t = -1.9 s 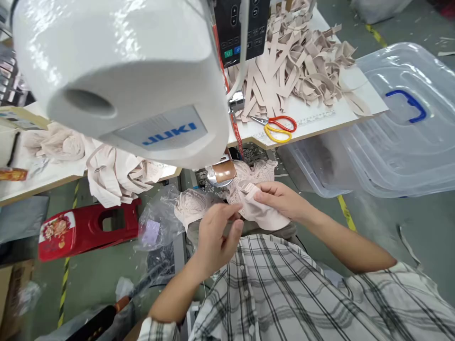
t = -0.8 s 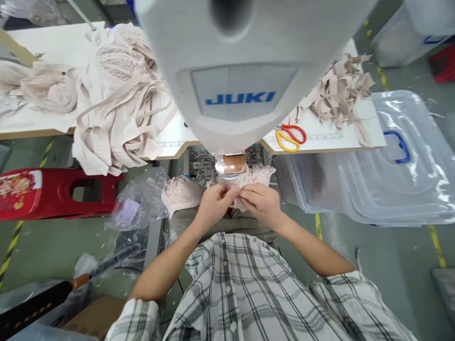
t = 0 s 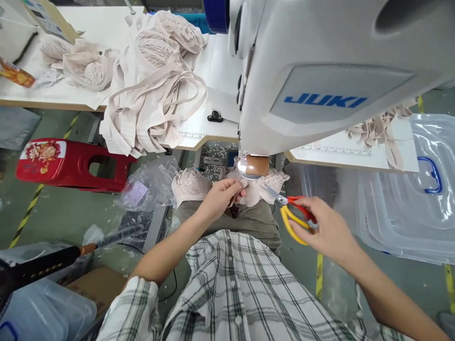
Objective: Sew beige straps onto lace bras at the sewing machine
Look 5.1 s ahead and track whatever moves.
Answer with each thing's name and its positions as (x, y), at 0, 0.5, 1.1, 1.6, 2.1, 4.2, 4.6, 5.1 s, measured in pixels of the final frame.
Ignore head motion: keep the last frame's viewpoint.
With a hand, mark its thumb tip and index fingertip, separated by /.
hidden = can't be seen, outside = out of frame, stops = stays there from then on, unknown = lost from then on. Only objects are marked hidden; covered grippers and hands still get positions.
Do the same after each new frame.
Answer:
red and yellow handled scissors: (291, 210) (274, 211) (261, 204) (269, 204) (327, 145) stops
beige lace bra: (257, 189) (258, 188) (254, 186) (251, 187) (250, 192) (245, 172) stops
left hand: (247, 183)/(242, 194) (241, 189)/(239, 196) (240, 181)/(236, 192) (237, 179)/(231, 191) (254, 192)/(250, 206) (251, 187)/(253, 163) (248, 187)/(250, 162) (251, 190)/(244, 155)
right hand: (294, 219)/(293, 206) (274, 214)/(273, 207) (260, 212)/(262, 198) (267, 210)/(267, 203) (266, 195)/(262, 185) (261, 137)/(260, 135) (261, 135)/(262, 140) (276, 144)/(276, 148)

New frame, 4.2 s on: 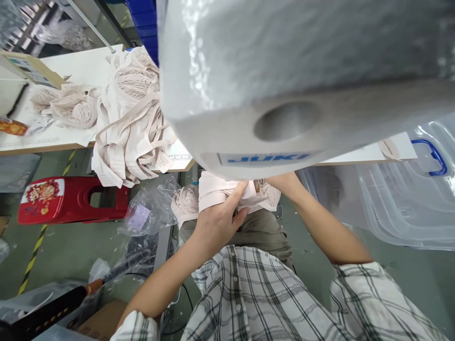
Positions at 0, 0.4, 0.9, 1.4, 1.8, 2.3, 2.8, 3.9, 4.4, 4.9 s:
beige lace bra: (235, 192) (236, 194) (237, 196) (240, 197) (249, 193) (272, 210) (276, 217) (271, 235) (267, 198) (263, 181)
beige lace bra: (185, 203) (185, 203) (185, 203) (185, 203) (185, 203) (185, 203) (185, 203) (185, 203) (185, 203) (177, 213)
left hand: (244, 206)/(242, 180) (241, 206)/(238, 181) (244, 210)/(229, 178) (248, 211)/(238, 179) (247, 212)/(240, 180) (283, 266)/(278, 220) (267, 235)/(277, 216) (248, 227)/(243, 208) (234, 205)/(234, 194) (190, 211)/(187, 205)
right hand: (244, 156)/(243, 153) (244, 154)/(246, 157) (259, 161)/(262, 163) (262, 181)/(265, 181) (257, 188)/(264, 186) (281, 210)/(277, 220) (278, 230)/(283, 241) (311, 263)/(273, 232) unknown

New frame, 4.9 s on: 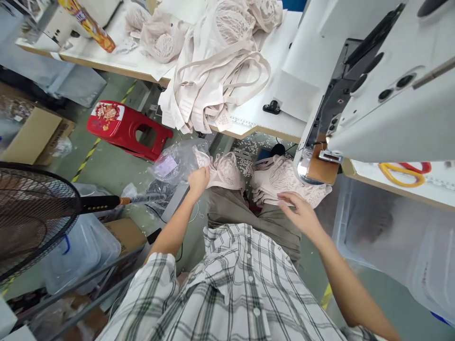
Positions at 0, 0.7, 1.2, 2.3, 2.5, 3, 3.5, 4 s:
beige lace bra: (220, 170) (323, 227) (315, 209) (327, 206) (316, 197) (295, 202) stops
beige strap: hidden hidden (437, 123) (388, 178) (355, 170) (334, 171) (338, 178) (336, 181)
left hand: (232, 174)/(229, 168) (327, 194)/(313, 200) (332, 213)/(312, 219) (347, 188)/(357, 183) (324, 174)/(324, 164) (317, 179)/(325, 164) (328, 174)/(336, 173) (329, 171)/(334, 172)
right hand: (275, 201)/(273, 194) (385, 239)/(380, 241) (419, 137)/(417, 139) (405, 167)/(371, 169) (367, 158)/(357, 164) (341, 141)/(355, 150) (342, 140)/(363, 149) (343, 140)/(367, 148)

